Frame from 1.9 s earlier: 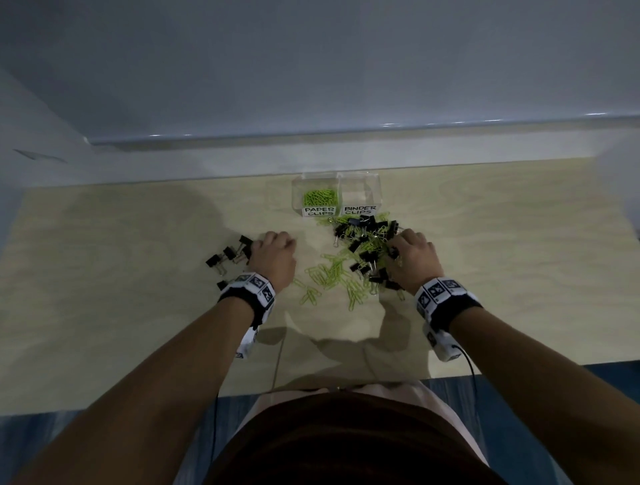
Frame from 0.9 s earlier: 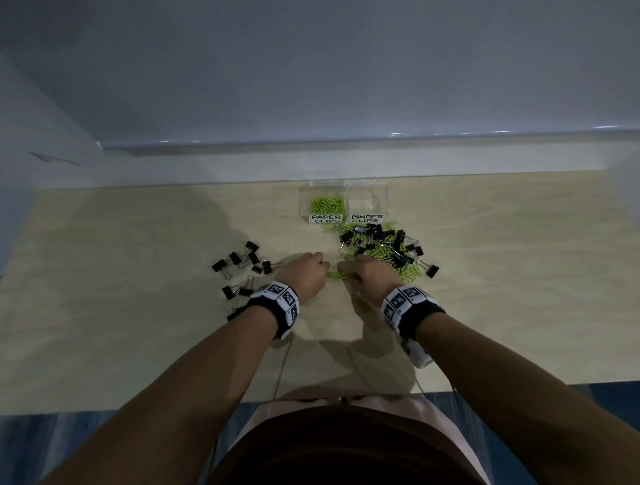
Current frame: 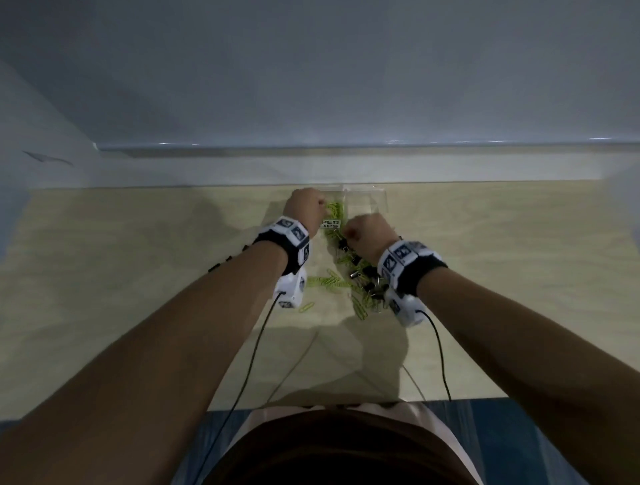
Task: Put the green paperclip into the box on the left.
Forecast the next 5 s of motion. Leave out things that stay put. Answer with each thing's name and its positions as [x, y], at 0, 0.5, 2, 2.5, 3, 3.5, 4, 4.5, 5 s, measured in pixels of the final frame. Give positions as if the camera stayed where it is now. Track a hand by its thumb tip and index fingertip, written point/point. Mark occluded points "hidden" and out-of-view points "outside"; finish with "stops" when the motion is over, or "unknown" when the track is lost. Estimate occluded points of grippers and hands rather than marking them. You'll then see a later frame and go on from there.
black binder clip: hidden hidden hidden hidden hidden [360, 285] [349, 280] [349, 278] [314, 254]
left hand: [327, 211]/[328, 214] [302, 307]/[301, 272] [320, 256]/[320, 255] [333, 206]/[336, 207] [353, 278]/[356, 267] [358, 283]/[361, 275] [345, 286]/[351, 268] [346, 273]/[344, 272] [336, 285]/[338, 273]
right hand: [357, 234]/[345, 241] [336, 300]/[322, 284] [343, 210]/[343, 210] [377, 248]/[364, 253] [372, 281]/[363, 266] [394, 268]/[390, 258] [389, 304]/[377, 290] [422, 281]/[423, 269] [385, 305]/[373, 287]

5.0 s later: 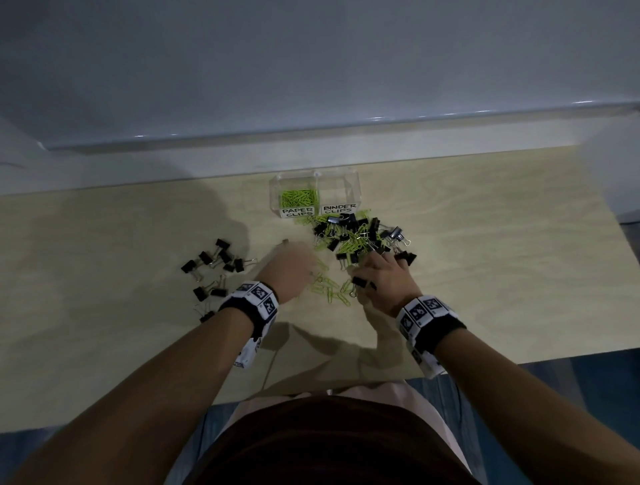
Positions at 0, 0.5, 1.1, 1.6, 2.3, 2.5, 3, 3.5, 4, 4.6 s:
black binder clip: [286, 243] [285, 249] [266, 242] stops
black binder clip: [341, 257] [341, 257] [309, 249] [282, 242] [277, 252] hidden hidden hidden hidden hidden
black binder clip: [359, 282] [359, 282] [358, 292] [381, 284] [386, 288] [399, 281] [425, 271] stops
black binder clip: hidden hidden hidden [331, 245] [330, 248] [301, 240] [283, 241] stops
left hand: [313, 272]/[314, 260] [288, 255]/[286, 252] [337, 260]/[346, 250] [285, 247]/[276, 241] [333, 249]/[331, 244] [306, 242]/[303, 237] [314, 262]/[318, 247] [302, 298]/[292, 258] [318, 305]/[318, 260] [316, 283]/[309, 272]
right hand: [363, 289]/[350, 272] [367, 284]/[369, 282] [353, 305]/[352, 288] [394, 276]/[404, 267] [384, 292]/[382, 290] [394, 285]/[394, 282] [381, 293]/[383, 287] [375, 282]/[376, 286] [330, 313]/[345, 268] [342, 276]/[340, 277]

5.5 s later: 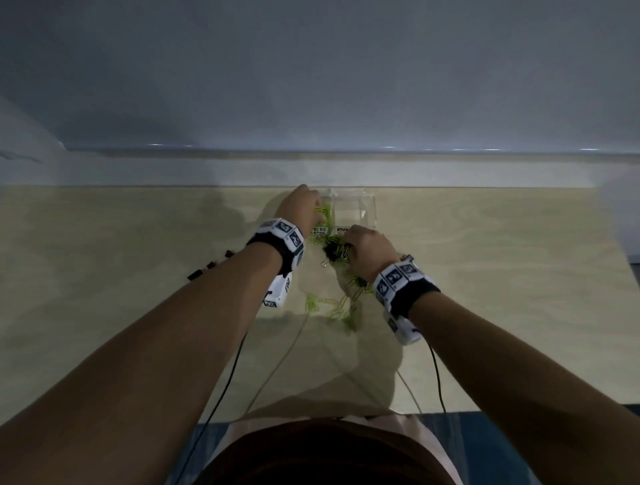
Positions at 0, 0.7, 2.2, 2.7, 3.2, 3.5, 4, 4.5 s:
black binder clip: hidden hidden [318, 267] [322, 270] [286, 253] [290, 250] stops
black binder clip: hidden hidden [319, 272] [319, 272] [319, 272] [325, 271] [314, 291] [302, 311]
left hand: [323, 216]/[316, 207] [328, 274]/[329, 255] [291, 259]/[287, 251] [329, 269]/[317, 263] [284, 258]/[286, 249] [315, 276]/[325, 263] [310, 275]/[320, 245] [286, 307]/[311, 283]
right hand: [356, 249]/[342, 243] [352, 276]/[346, 267] [365, 273]/[365, 271] [353, 268]/[357, 260] [384, 257]/[387, 255] [381, 263]/[379, 253] [336, 282]/[329, 260] [349, 320]/[328, 299]

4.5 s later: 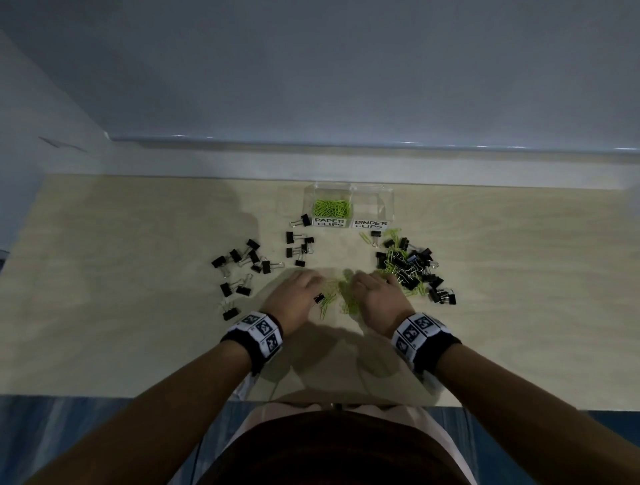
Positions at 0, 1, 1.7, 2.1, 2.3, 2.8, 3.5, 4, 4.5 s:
bunch of green paperclips: [342, 296] [338, 294] [349, 293] [333, 249] [329, 204] hidden hidden hidden hidden
bunch of green paperclips: hidden hidden hidden [356, 297] [356, 297] [356, 297] [348, 296] [345, 295] [339, 203]
black binder clip: [319, 298] [301, 274] [295, 273] stops
left hand: [304, 295]/[328, 273] [305, 278]/[304, 270] [338, 288]/[336, 283] [332, 256]/[329, 249] [324, 210]/[320, 205] [331, 245]/[331, 236] [355, 314]/[341, 281] [337, 293]/[337, 290] [334, 206]/[329, 201]
right hand: [364, 310]/[344, 289] [359, 301]/[347, 283] [363, 288]/[357, 285] [357, 230]/[359, 228] [343, 199]/[341, 194] [379, 253]/[361, 243] [354, 311]/[344, 273] [365, 301]/[361, 298] [354, 221]/[352, 219]

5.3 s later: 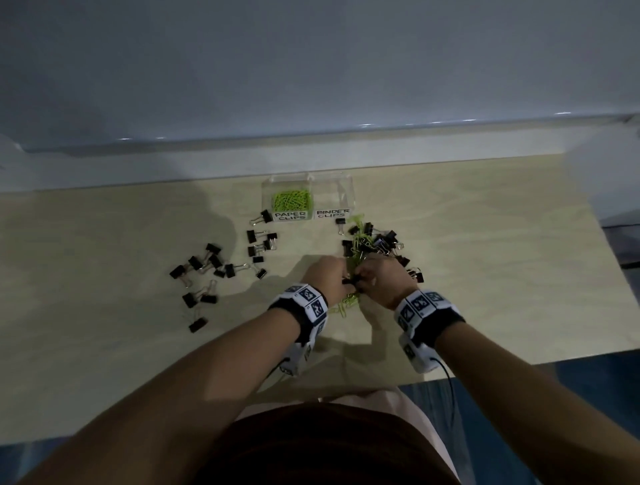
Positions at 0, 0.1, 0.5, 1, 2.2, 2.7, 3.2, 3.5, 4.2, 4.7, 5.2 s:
black binder clip: [347, 281] [347, 282] [309, 258] [295, 244] [295, 244] [295, 244] [295, 244] [295, 244] [295, 244] [295, 244] hidden
black binder clip: [357, 279] [358, 279] [356, 284] [425, 272] hidden hidden hidden hidden hidden hidden hidden
black binder clip: hidden hidden hidden hidden hidden hidden [355, 278] [355, 278] [355, 278] [359, 275] [327, 264]
left hand: [353, 288]/[343, 279] [352, 286]/[344, 278] [313, 261]/[314, 246] [374, 295]/[375, 289] [347, 253]/[352, 241] [362, 259]/[353, 249] [341, 257]/[341, 254] [345, 276]/[340, 259] [338, 266]/[335, 260] [363, 276]/[355, 274] [327, 268]/[334, 251]
right hand: [361, 285]/[356, 281] [360, 287]/[352, 282] [358, 288]/[354, 280] [426, 273]/[431, 272] [395, 259]/[387, 243] [391, 258]/[383, 245] [429, 253]/[425, 248] [382, 268]/[377, 255] [401, 258]/[404, 248] [368, 251]/[373, 252] [417, 252]/[410, 250]

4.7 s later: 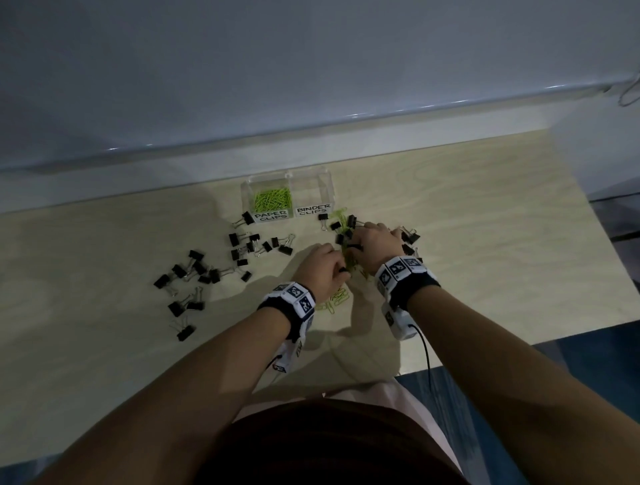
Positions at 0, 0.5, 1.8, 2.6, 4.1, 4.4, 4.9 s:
bunch of green paperclips: [336, 296] [336, 296] [336, 296] [320, 285] [314, 282] [327, 289] [328, 282]
black binder clip: [343, 270] [311, 261] [299, 234] stops
left hand: [347, 271]/[339, 269] [311, 265]/[317, 248] [295, 301]/[294, 271] [323, 289]/[322, 274] [309, 284]/[307, 263] [330, 295]/[318, 259] [332, 285]/[329, 275]
right hand: [352, 245]/[356, 245] [400, 242]/[393, 241] [367, 282]/[368, 272] [338, 279]/[329, 268] [338, 291]/[321, 272] [339, 304]/[335, 270] [348, 278]/[343, 272]

